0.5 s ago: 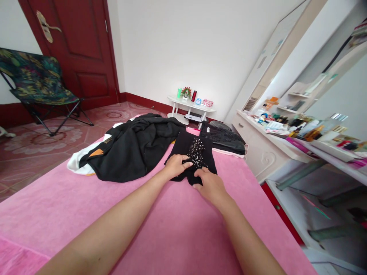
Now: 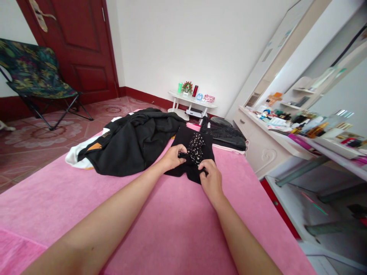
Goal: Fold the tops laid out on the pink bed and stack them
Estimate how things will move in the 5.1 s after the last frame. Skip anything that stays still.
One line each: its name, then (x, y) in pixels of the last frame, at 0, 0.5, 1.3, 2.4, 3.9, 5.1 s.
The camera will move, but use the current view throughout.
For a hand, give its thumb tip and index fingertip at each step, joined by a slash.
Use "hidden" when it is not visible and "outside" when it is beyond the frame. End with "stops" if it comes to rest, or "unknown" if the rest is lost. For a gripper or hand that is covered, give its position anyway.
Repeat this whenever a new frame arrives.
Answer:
black top with white floral print: (194, 153) (194, 151) (194, 152) (194, 158) (195, 156) (190, 160)
left hand: (185, 161)/(188, 155) (180, 170)/(185, 170) (178, 163)/(181, 169) (187, 176)/(181, 174) (186, 163)/(191, 154) (179, 151)/(181, 144)
right hand: (205, 174)/(199, 170) (191, 177)/(191, 174) (199, 175)/(197, 174) (200, 174)/(198, 172) (193, 179)/(187, 173) (206, 164)/(203, 160)

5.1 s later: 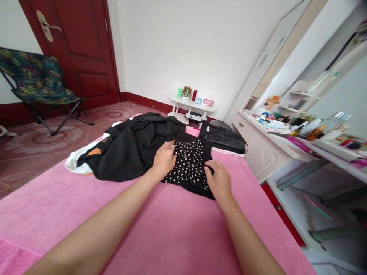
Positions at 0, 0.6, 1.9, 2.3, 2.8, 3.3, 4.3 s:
black top with white floral print: (189, 164) (190, 162) (201, 171) (199, 163) (202, 162) (211, 148) (224, 129)
left hand: (178, 155)/(180, 147) (192, 158)/(202, 153) (199, 165)/(198, 156) (187, 168)/(193, 165) (180, 162)/(183, 159) (180, 163)/(184, 160) (182, 166)/(188, 165)
right hand: (205, 168)/(202, 164) (201, 155)/(202, 147) (196, 150)/(197, 150) (193, 158)/(200, 150) (198, 158)/(203, 150) unknown

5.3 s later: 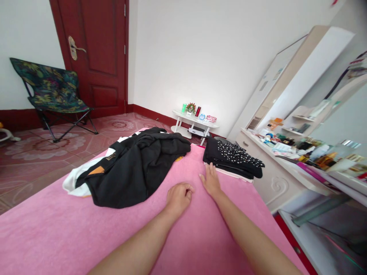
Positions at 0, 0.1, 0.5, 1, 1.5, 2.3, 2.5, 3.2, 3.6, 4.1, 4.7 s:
black top with gold trim and orange lining: (136, 167) (136, 167) (136, 167) (136, 167) (144, 163) (145, 164) (144, 164) (144, 164) (154, 165) (177, 199) (182, 210)
left hand: (189, 193)/(194, 192) (189, 193)/(195, 193) (189, 199)/(196, 200) (151, 156)/(150, 143) (141, 155)/(136, 150) (139, 157)/(128, 145) (137, 157)/(123, 147) (127, 158)/(129, 154) (155, 155)/(158, 152) outside (183, 187)/(181, 169)
right hand: (202, 173)/(208, 164) (196, 181)/(200, 172) (196, 193)/(196, 181) (196, 193)/(195, 185) unknown

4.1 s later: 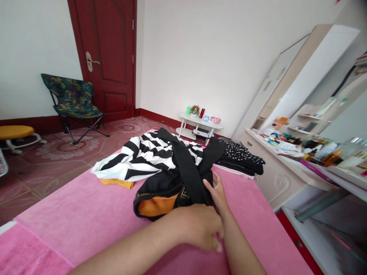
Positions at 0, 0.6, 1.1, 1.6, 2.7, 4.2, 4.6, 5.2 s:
black top with gold trim and orange lining: (181, 187) (186, 198) (186, 200) (208, 188) (185, 184) (191, 212) (188, 220) (185, 228)
black and white striped top: (142, 156) (142, 156) (142, 156) (142, 156) hidden (155, 149) stops
left hand: (221, 248)/(225, 243) (186, 178)/(185, 163) (187, 173)/(189, 165) (175, 174)/(175, 160) unknown
right hand: (207, 179)/(212, 171) (204, 178)/(208, 173) (200, 176)/(199, 180) (275, 173)/(268, 169) (204, 181)/(213, 172) (281, 244)/(277, 239) unknown

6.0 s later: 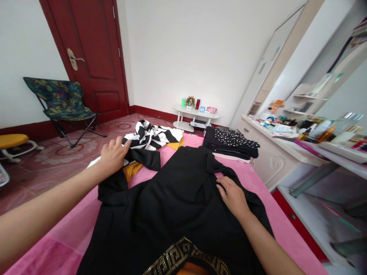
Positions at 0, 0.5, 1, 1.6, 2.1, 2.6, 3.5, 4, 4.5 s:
black top with gold trim and orange lining: (179, 208) (180, 205) (184, 207) (187, 201) (189, 213) (185, 200) stops
left hand: (125, 153)/(133, 143) (174, 161)/(170, 159) unknown
right hand: (220, 185)/(216, 183) (217, 183)/(218, 182) (205, 170)/(206, 170) (230, 168)/(232, 163) (226, 168)/(226, 164) (233, 168)/(234, 164) (203, 170)/(206, 177) (219, 162)/(221, 161) (219, 164)/(222, 164)

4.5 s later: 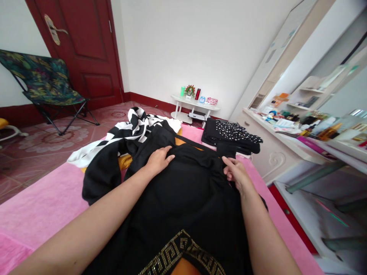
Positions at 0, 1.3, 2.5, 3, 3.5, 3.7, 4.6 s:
black top with gold trim and orange lining: (181, 199) (183, 195) (180, 212) (182, 192) (183, 171) (183, 176) (191, 172)
left hand: (173, 154)/(172, 147) (181, 151)/(177, 143) (96, 237)/(121, 229) unknown
right hand: (221, 160)/(223, 160) (213, 164)/(218, 159) outside/(244, 252) unknown

